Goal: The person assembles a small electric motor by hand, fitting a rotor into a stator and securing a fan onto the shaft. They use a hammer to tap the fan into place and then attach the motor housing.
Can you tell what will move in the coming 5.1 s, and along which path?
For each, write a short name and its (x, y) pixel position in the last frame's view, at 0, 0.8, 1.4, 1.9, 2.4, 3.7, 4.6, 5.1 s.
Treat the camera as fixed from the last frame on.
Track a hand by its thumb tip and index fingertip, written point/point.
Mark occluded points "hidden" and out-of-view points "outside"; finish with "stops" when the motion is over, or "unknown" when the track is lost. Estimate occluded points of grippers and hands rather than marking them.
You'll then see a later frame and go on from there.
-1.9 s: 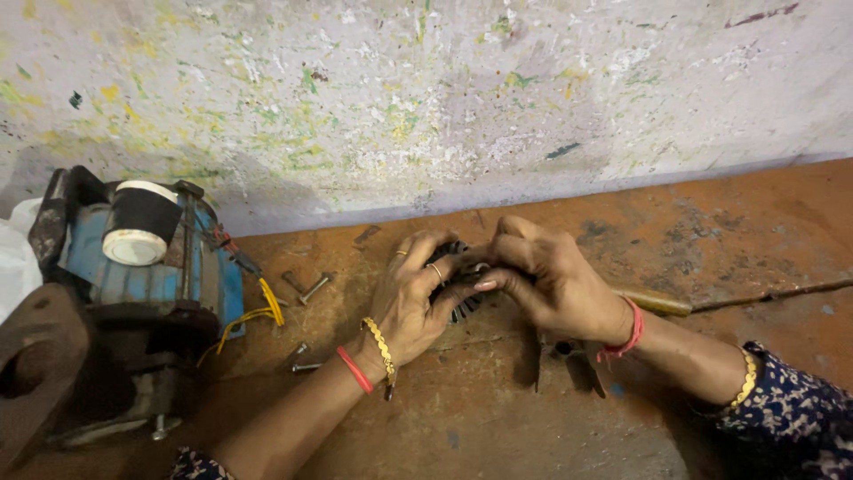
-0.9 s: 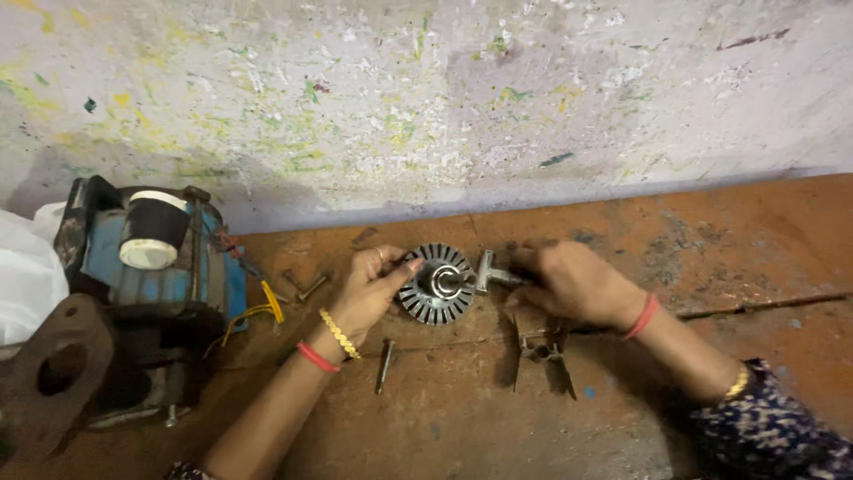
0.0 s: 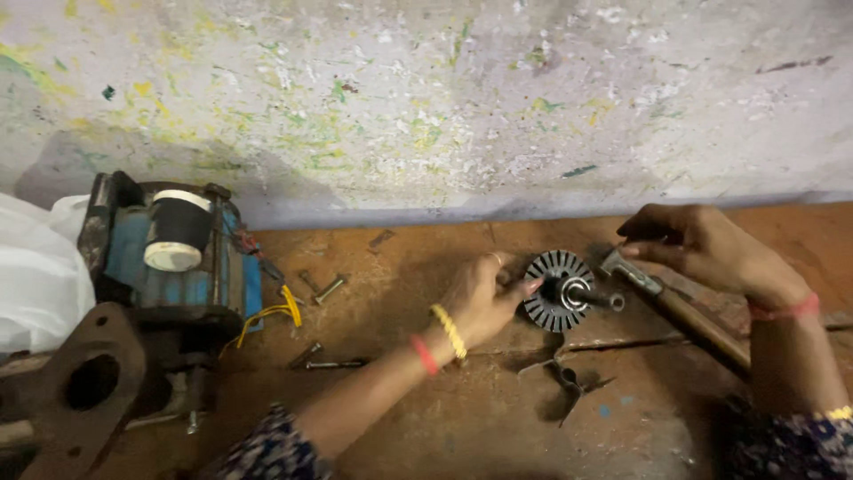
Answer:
slotted metal rotor with shaft: (557, 289) (523, 275) (633, 260) (649, 277) stops
wooden-handled hammer: (680, 311) (701, 316) stops
small metal fan: (568, 377) (568, 377) (568, 377) (568, 377) (581, 304) (599, 325) stops
blue electric pump motor: (157, 307) (157, 307) (157, 307) (157, 307) (157, 307) (125, 332) (98, 338) (140, 318)
white plastic bag: (37, 273) (37, 273) (37, 273) (37, 273) (37, 273) (37, 273) outside (86, 278)
left hand: (531, 285)/(515, 270) (397, 397)/(335, 313) (409, 376)/(436, 323) (424, 358)/(455, 308) (553, 316)/(566, 269) outside outside (77, 444)/(100, 385)
right hand: (626, 251)/(625, 236) (499, 318)/(511, 225) (618, 295)/(622, 230) (617, 391)/(598, 339) (593, 324)/(579, 299) (469, 336)/(442, 311) (85, 471)/(18, 322) (109, 449)/(117, 306)

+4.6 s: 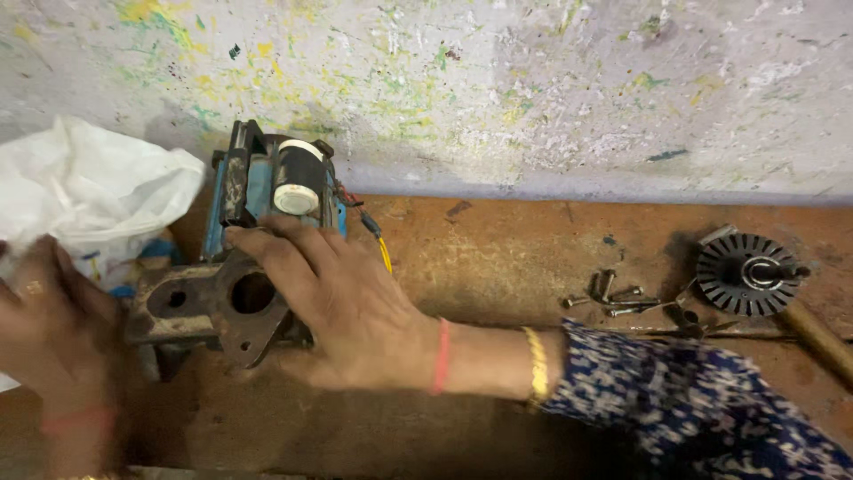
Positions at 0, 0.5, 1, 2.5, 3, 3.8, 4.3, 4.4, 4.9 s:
blue electric pump motor: (260, 260) (273, 253) (446, 263) (473, 249) (467, 254) (467, 247) (468, 243) (466, 244) (472, 250)
white plastic bag: (87, 213) (229, 206) stops
left hand: (72, 285)/(52, 259) (224, 348)/(239, 305) (518, 415)/(484, 345) (401, 248)/(402, 176) (405, 218)/(427, 162) (383, 206)/(405, 170) (373, 201)/(395, 178) (373, 199)/(393, 181) (381, 200)/(398, 182)
right hand: (259, 360)/(232, 230) (276, 347)/(285, 233) (610, 315)/(537, 191) (575, 322)/(605, 226) (581, 342)/(609, 256) (607, 289)/(619, 283) (618, 291)/(624, 273) (622, 294)/(622, 276) (608, 287)/(625, 277)

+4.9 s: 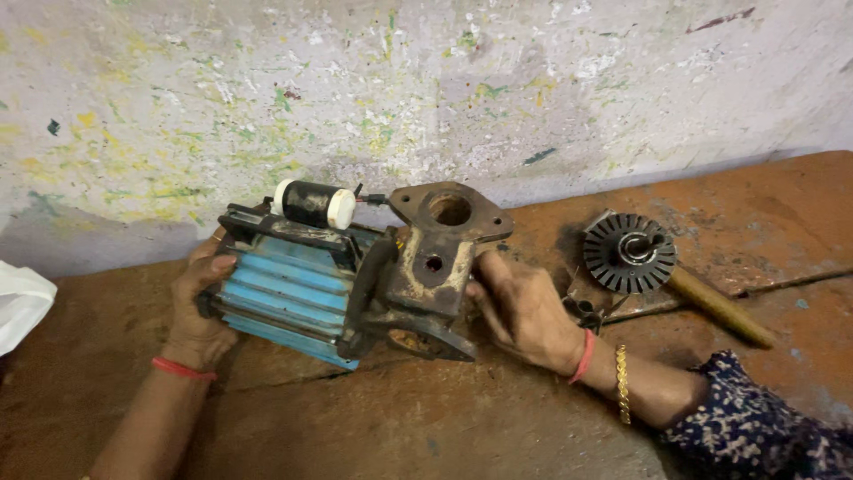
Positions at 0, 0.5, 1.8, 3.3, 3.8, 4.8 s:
blue electric pump motor: (346, 283) (352, 282) (370, 287) (389, 267) (388, 261) (361, 256)
left hand: (227, 253)/(251, 231) (224, 255)/(250, 223) (104, 294)/(226, 288) (262, 257)/(229, 225) (346, 217)/(280, 139) (303, 215)/(235, 182)
right hand: (471, 288)/(483, 273) (484, 294)/(493, 283) (484, 238)/(472, 97) (516, 138)/(443, 166) (512, 284)/(496, 275) (655, 228)/(658, 200)

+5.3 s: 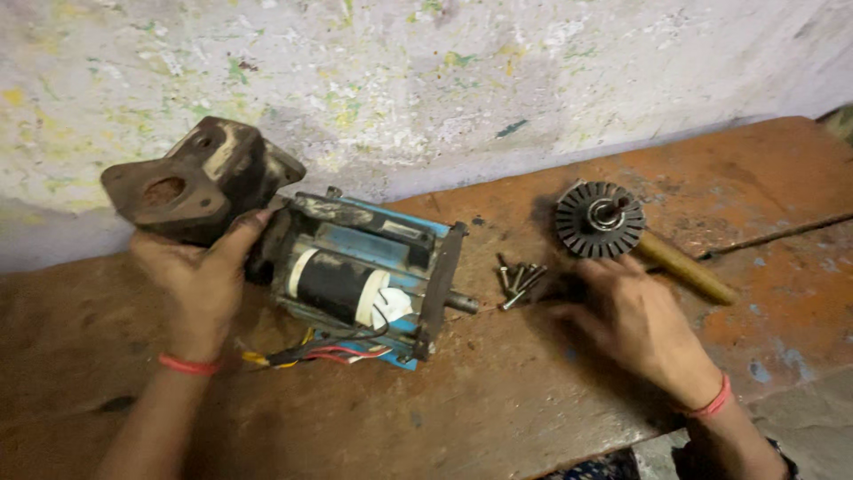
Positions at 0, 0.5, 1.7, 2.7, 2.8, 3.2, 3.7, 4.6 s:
small metal fan: (570, 287) (539, 312) (497, 309) (490, 310) (490, 307) (492, 312) (490, 311) (484, 311)
left hand: (257, 212)/(199, 172) (262, 209)/(207, 170) (254, 217)/(192, 172) (255, 219)/(208, 190) (259, 220)/(201, 190) (257, 217)/(211, 188) (252, 219)/(193, 191) (256, 215)/(178, 206)
right hand: (554, 311)/(568, 266) (564, 320)/(547, 277) (499, 321)/(505, 294) (505, 324)/(500, 300) (488, 316)/(497, 307) (486, 325)/(483, 290) (495, 320)/(498, 319) (485, 326)/(486, 299)

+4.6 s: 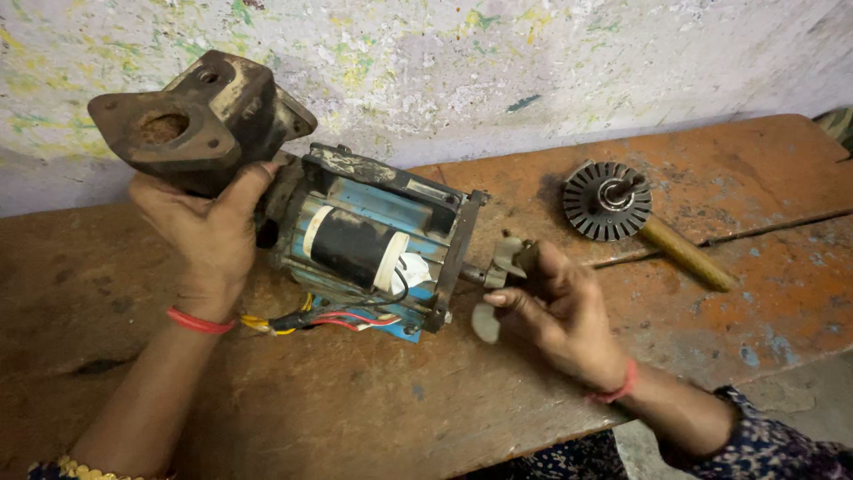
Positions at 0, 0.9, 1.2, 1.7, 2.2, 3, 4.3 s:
small metal fan: (498, 280) (468, 254) (463, 253) stops
blue electric pump motor: (328, 224) (303, 223) (297, 217) (297, 217) (295, 216) (298, 221) (302, 220)
left hand: (267, 166)/(183, 150) (234, 180)/(125, 165) (226, 180)/(125, 167) (225, 179)/(131, 159) (221, 182)/(121, 171) (221, 179)/(130, 167) (224, 181)/(129, 168)
right hand: (499, 294)/(503, 268) (471, 265)/(487, 244) (470, 284)/(476, 252) (522, 256)/(491, 211) (557, 220)/(530, 208) (517, 265)/(476, 193) (501, 283)/(476, 223)

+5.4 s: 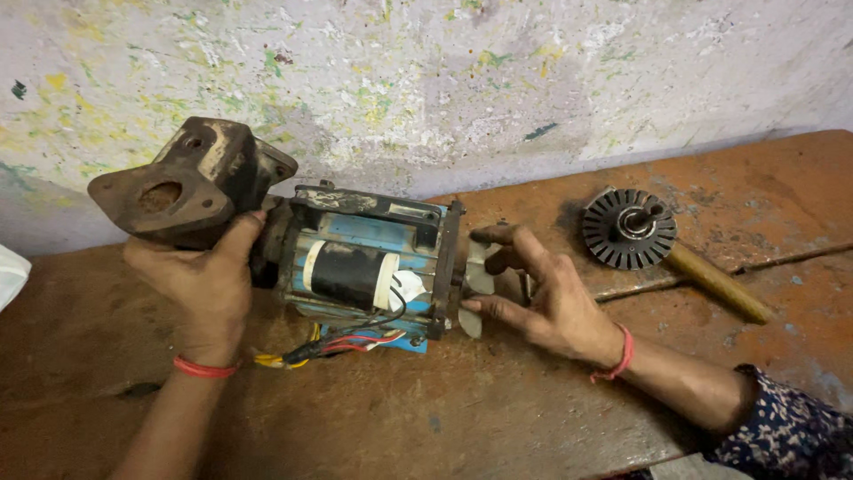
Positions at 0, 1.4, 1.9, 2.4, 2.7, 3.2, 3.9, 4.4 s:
wooden-handled hammer: (693, 265) (701, 268) (696, 259) (773, 241) (552, 349) (559, 357) (551, 323) (574, 364)
small metal fan: (475, 283) (474, 279) (474, 279) (474, 279) (474, 279) (474, 279) (474, 279) (512, 333)
blue electric pump motor: (317, 253) (324, 246) (323, 247) (318, 250) (324, 249) (331, 257) (321, 254) (330, 315)
left hand: (254, 212)/(174, 199) (261, 209)/(197, 194) (262, 211)/(191, 195) (259, 215)/(185, 197) (263, 211)/(189, 193) (268, 216)/(201, 211) (260, 232)/(219, 183) (256, 335)/(225, 286)
right hand: (477, 308)/(485, 238) (675, 271)/(683, 256) (700, 258)/(715, 257) (752, 287)/(723, 276) (558, 403)/(542, 367) (561, 396)/(544, 388) (564, 377)/(546, 344) (583, 373)/(561, 336)

